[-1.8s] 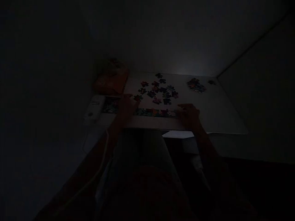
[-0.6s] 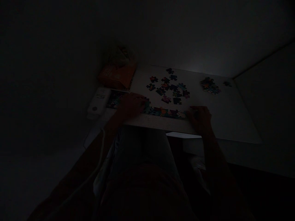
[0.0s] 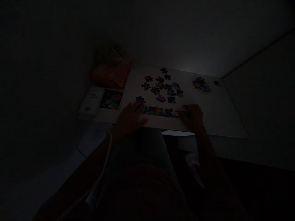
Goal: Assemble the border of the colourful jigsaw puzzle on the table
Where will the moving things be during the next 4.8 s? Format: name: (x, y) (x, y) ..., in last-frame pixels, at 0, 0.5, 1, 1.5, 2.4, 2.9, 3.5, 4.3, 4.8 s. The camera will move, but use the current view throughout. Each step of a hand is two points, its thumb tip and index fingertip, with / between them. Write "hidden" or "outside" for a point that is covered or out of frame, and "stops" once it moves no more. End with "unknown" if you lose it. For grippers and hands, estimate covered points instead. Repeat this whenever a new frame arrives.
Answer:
maroon and pink edge puzzle piece: (180, 93) (180, 93) (180, 93) (180, 93) (180, 93) (180, 93) (180, 93) (183, 91) (188, 86)
left hand: (145, 119)/(143, 105) (144, 118)/(142, 106) (143, 117)/(142, 103) (142, 116)/(141, 102) (143, 118)/(143, 104) (144, 115)/(140, 102) (143, 115)/(141, 102) (139, 114)/(141, 103) (140, 114)/(140, 102)
right hand: (179, 111)/(182, 107) (178, 111)/(180, 107) (176, 109)/(179, 104) (176, 108)/(178, 103) (177, 109)/(180, 105) (176, 110)/(179, 106) (182, 101)/(183, 99) (180, 95)/(183, 90) (181, 93)/(187, 85)

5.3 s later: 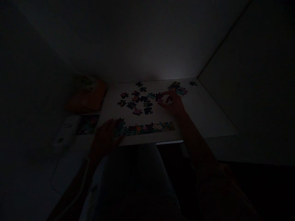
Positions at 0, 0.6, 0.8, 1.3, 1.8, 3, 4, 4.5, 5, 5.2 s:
dark green leafy edge puzzle piece: (148, 104) (148, 104) (148, 104) (148, 104) (148, 104) (148, 104) (149, 105) (159, 110) (167, 116) (167, 117)
right hand: (157, 102)/(161, 95) (158, 102)/(162, 93) (158, 102)/(162, 93) (158, 101)/(163, 93) (159, 101)/(163, 94) (154, 105)/(153, 100) (149, 107)/(150, 101) (157, 105)/(157, 104) (165, 114)/(163, 113) (170, 114)/(167, 111)

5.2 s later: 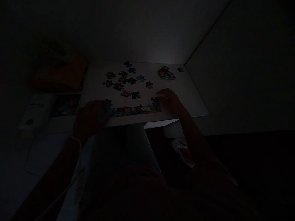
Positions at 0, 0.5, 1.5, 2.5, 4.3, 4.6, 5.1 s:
pink patterned edge puzzle piece: (126, 93) (126, 93) (126, 93) (126, 93) hidden (106, 67) (107, 65)
dark navy corner puzzle piece: (136, 95) (136, 95) (136, 95) (136, 95) (159, 62) (158, 62) (152, 67)
left hand: (108, 114)/(103, 102) (108, 114)/(103, 102) (109, 114)/(105, 103) (108, 104)/(91, 90) unknown
right hand: (158, 98)/(155, 95) (159, 111)/(155, 106) (158, 112)/(156, 107) (157, 112)/(153, 108) (160, 65)/(162, 65) (158, 65)/(161, 64) (153, 68)/(158, 71)

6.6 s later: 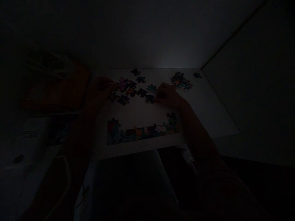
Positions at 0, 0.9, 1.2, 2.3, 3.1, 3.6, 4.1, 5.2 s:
maroon and pink edge puzzle piece: hidden (168, 85) (174, 75) (169, 75) (164, 79) (164, 86) (171, 108) (170, 111)
pink patterned edge puzzle piece: (122, 85) (138, 107) (132, 101) (132, 100) (134, 101) (129, 95) (126, 91) (135, 95)
left hand: (119, 84)/(112, 83) (137, 111)/(139, 104) (131, 102)/(134, 99) (126, 101)/(122, 96) (131, 104)/(130, 99) (132, 95)/(128, 92) (130, 90)/(122, 80) (132, 94)/(129, 90)
right hand: (152, 101)/(157, 98) (169, 83)/(174, 81) (178, 74)/(182, 74) (170, 78)/(173, 78) (164, 81)/(167, 84) (167, 88)/(169, 82) (173, 110)/(173, 103) (143, 101)/(143, 97)

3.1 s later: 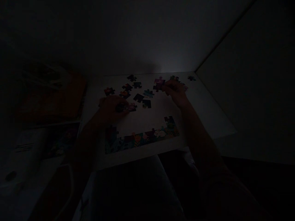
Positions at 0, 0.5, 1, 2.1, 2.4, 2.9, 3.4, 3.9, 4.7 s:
maroon and pink edge puzzle piece: (159, 84) (160, 91) (168, 112) (168, 115) stops
pink patterned edge puzzle piece: (131, 107) (126, 102) (123, 99) (132, 102) (145, 96) (164, 104) stops
left hand: (129, 110)/(127, 105) (129, 101)/(125, 98) (126, 97)/(118, 87) (129, 101)/(126, 97) (127, 98)/(124, 96) (117, 98)/(114, 94) (117, 98)/(114, 96) (119, 104)/(115, 99) (115, 104)/(109, 96)
right hand: (160, 86)/(163, 89) (163, 93)/(164, 87) (170, 113)/(170, 107) (140, 107)/(140, 103) (149, 93)/(147, 92) (162, 101)/(159, 99) (161, 102)/(158, 100) (162, 106)/(159, 97) (151, 110)/(150, 102)

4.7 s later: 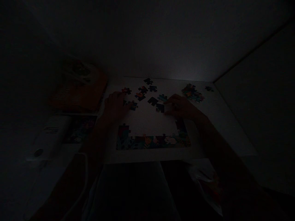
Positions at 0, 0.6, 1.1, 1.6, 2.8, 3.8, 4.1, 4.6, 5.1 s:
dark navy corner puzzle piece: (160, 108) (177, 104) stops
light teal puzzle piece: (162, 98) (162, 98) (162, 98) (162, 98) (165, 100) (172, 128) stops
right hand: (164, 114)/(163, 106) (177, 108)/(177, 102) (174, 104)/(173, 102) (174, 105)/(173, 101) (165, 106)/(167, 98) (174, 135)/(174, 124) (175, 135)/(175, 125) (175, 135)/(174, 125) (174, 132)/(170, 129)

